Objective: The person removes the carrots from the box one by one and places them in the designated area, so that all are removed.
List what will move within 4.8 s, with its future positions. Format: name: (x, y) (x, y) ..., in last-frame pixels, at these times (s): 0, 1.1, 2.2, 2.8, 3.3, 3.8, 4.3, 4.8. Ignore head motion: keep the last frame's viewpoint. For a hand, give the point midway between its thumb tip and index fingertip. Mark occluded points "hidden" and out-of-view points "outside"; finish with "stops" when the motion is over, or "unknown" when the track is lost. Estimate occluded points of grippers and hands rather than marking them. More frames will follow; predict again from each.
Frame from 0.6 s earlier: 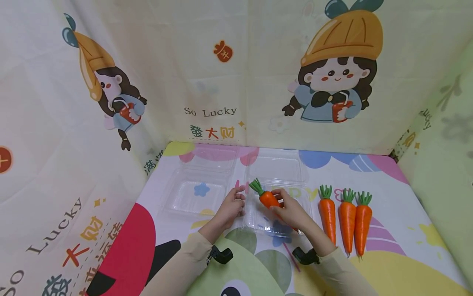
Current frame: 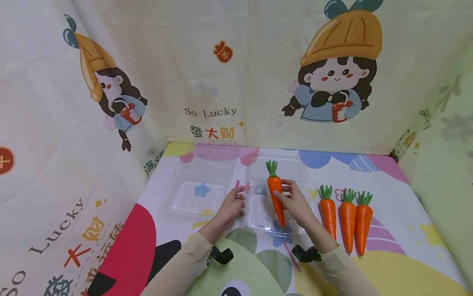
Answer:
orange toy carrot with green top: (276, 192) (278, 191) (299, 195) (324, 202) (348, 209) (374, 212) (382, 219) (381, 222)
right hand: (278, 189) (283, 184) (303, 188) (329, 194) (356, 199) (384, 203) (393, 212) (391, 214)

